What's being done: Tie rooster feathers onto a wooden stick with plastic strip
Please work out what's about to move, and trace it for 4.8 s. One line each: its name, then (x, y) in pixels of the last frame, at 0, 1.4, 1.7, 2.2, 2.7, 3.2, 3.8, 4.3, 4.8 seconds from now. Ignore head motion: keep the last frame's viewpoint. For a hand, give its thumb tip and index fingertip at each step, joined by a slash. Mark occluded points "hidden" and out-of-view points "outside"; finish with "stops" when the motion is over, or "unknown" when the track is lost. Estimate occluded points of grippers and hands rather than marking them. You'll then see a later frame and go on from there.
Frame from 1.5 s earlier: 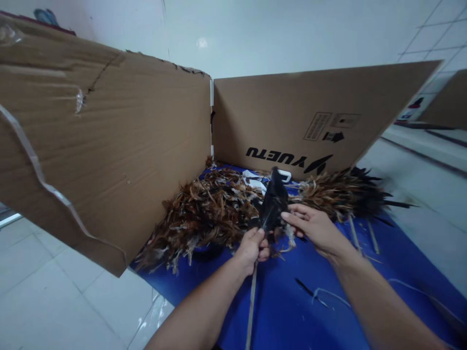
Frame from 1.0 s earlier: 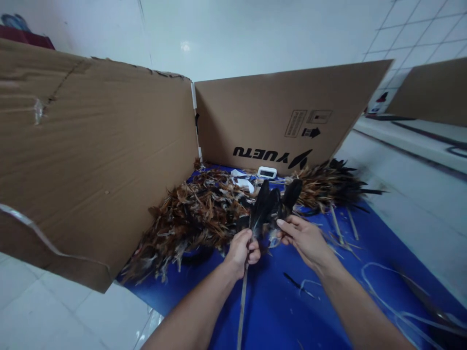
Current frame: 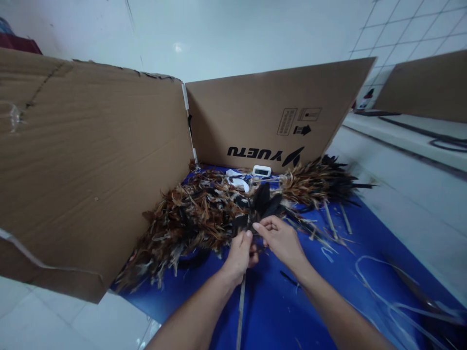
wooden stick with black feathers: (245, 262) (253, 263) (254, 266) (254, 265) (252, 267) (241, 258) (215, 239) (217, 240) (219, 241)
left hand: (252, 229)/(254, 242) (256, 233)/(267, 250) (259, 235)/(264, 254) (263, 238)/(262, 248) (263, 242)/(262, 248) (248, 226)/(247, 239) (213, 206)/(214, 218) (215, 207)/(215, 218) (218, 207)/(219, 218)
right hand: (255, 225)/(260, 230) (256, 224)/(265, 234) (257, 223)/(263, 233) (256, 225)/(263, 236) (256, 227)/(256, 234) (256, 207)/(255, 222) (239, 196)/(240, 196) (248, 184)/(249, 186) (244, 204)/(254, 206)

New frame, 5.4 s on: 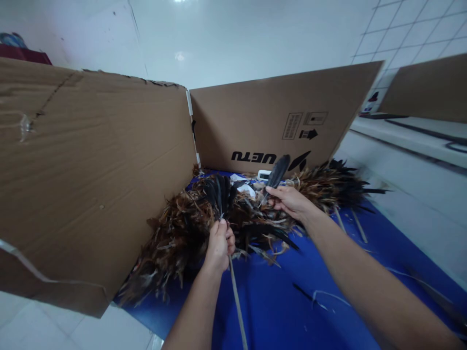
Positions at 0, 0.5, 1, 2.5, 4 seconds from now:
wooden stick with black feathers: (228, 253) (228, 251) (226, 251) (221, 248) (218, 247)
left hand: (228, 216)/(228, 227) (227, 216)/(227, 227) (224, 215)/(225, 226) (217, 213)/(218, 223) (213, 211)/(213, 222)
right hand: (263, 188)/(265, 195) (243, 212)/(247, 206) (244, 209)/(242, 202) (239, 207)/(238, 197) (251, 197)/(249, 194)

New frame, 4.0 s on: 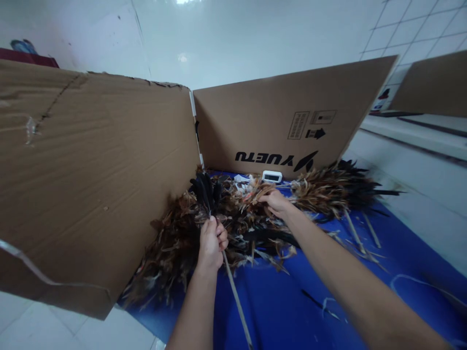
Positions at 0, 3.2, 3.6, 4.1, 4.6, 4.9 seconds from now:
wooden stick with black feathers: (223, 251) (237, 246) (237, 247) (238, 249) stops
left hand: (217, 213)/(217, 224) (237, 222)/(242, 235) (237, 222)/(242, 236) stops
right hand: (256, 199)/(254, 195) (211, 201)/(211, 195) (202, 222)/(197, 218) (213, 195)/(210, 194) (218, 195)/(218, 188) (203, 246)/(194, 220)

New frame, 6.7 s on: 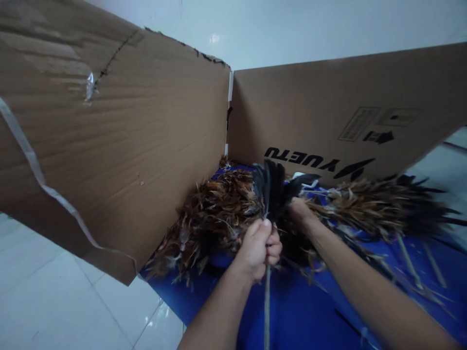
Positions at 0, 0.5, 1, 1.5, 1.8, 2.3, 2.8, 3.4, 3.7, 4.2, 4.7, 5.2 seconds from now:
wooden stick with black feathers: (268, 253) (256, 249) (255, 253) (243, 252) (234, 248) (227, 248) (218, 245) (220, 244) (220, 244) (222, 245) (229, 249) (231, 250)
left hand: (272, 218)/(272, 230) (257, 211)/(257, 218) (254, 210)/(256, 216) (247, 210)/(248, 216) (243, 209)/(243, 215) (235, 211)/(236, 216) (220, 207)/(221, 211) (225, 207)/(227, 213) (226, 207)/(227, 212) (227, 208)/(229, 214) (237, 215)/(239, 220) (240, 216)/(243, 222)
right hand: (274, 196)/(271, 197) (294, 208)/(297, 206) (300, 235)/(291, 227) (280, 262)/(264, 253) (300, 245)/(296, 243) (317, 226)/(310, 223) (228, 245)/(221, 236) (275, 202)/(273, 195) (298, 202)/(296, 192) (261, 217)/(257, 220) (294, 197)/(295, 197) (288, 204)/(288, 202)

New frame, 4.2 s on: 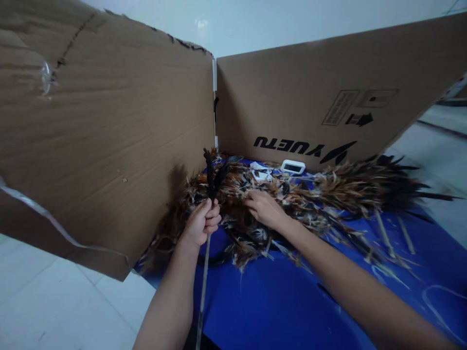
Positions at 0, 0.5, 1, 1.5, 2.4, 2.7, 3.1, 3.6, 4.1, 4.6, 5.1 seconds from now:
wooden stick with black feathers: (209, 234) (217, 237) (219, 238) (221, 239) (226, 242) (230, 247) (232, 250) (233, 250) (232, 248) (211, 231) (210, 229)
brown feather: hidden (276, 184) (274, 190) (270, 193) (267, 197) (251, 203) (249, 205) (247, 206) (246, 201) (204, 181) (209, 179)
left hand: (213, 199)/(216, 204) (223, 204)/(226, 209) (227, 206)/(230, 211) (231, 206)/(233, 213) (237, 209)/(238, 218) (244, 215)/(243, 223) (252, 220)/(253, 216) (247, 215)/(251, 221) (247, 214)/(244, 225) (209, 195)/(212, 202) (209, 196)/(213, 203)
right hand: (249, 206)/(246, 209) (276, 183)/(278, 183) (271, 191)/(272, 189) (268, 194)/(272, 195) (271, 194)/(272, 195) (254, 200)/(256, 202) (255, 203)/(253, 202) (255, 205)/(252, 205) (256, 202)/(253, 199) (250, 191)/(247, 190) (233, 179)/(237, 183)

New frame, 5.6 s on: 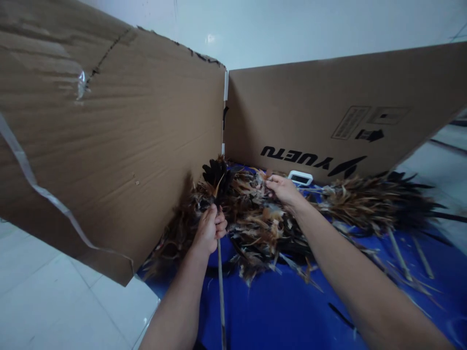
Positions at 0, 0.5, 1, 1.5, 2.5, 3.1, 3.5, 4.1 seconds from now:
wooden stick with black feathers: (219, 239) (219, 240) (216, 235) (215, 236) (221, 241) (223, 244) (227, 246) (235, 253)
brown feather: (217, 189) (218, 188) (213, 185) (211, 184) (224, 189) (228, 191) hidden hidden
light brown feather: hidden hidden hidden hidden (271, 217) (285, 208) (262, 205) (246, 201)
left hand: (219, 203)/(221, 210) (219, 203)/(222, 210) (216, 201)/(218, 207) (214, 202)/(217, 207) (225, 205)/(225, 212) (229, 207)/(229, 215) (235, 211)/(235, 220) (246, 220)/(247, 230)
right hand: (264, 182)/(265, 186) (249, 192)/(244, 190) (237, 190)/(238, 188) (256, 185)/(255, 188) (281, 227)/(279, 231) (287, 221)/(289, 214) (257, 217)/(259, 219) (240, 215)/(246, 220)

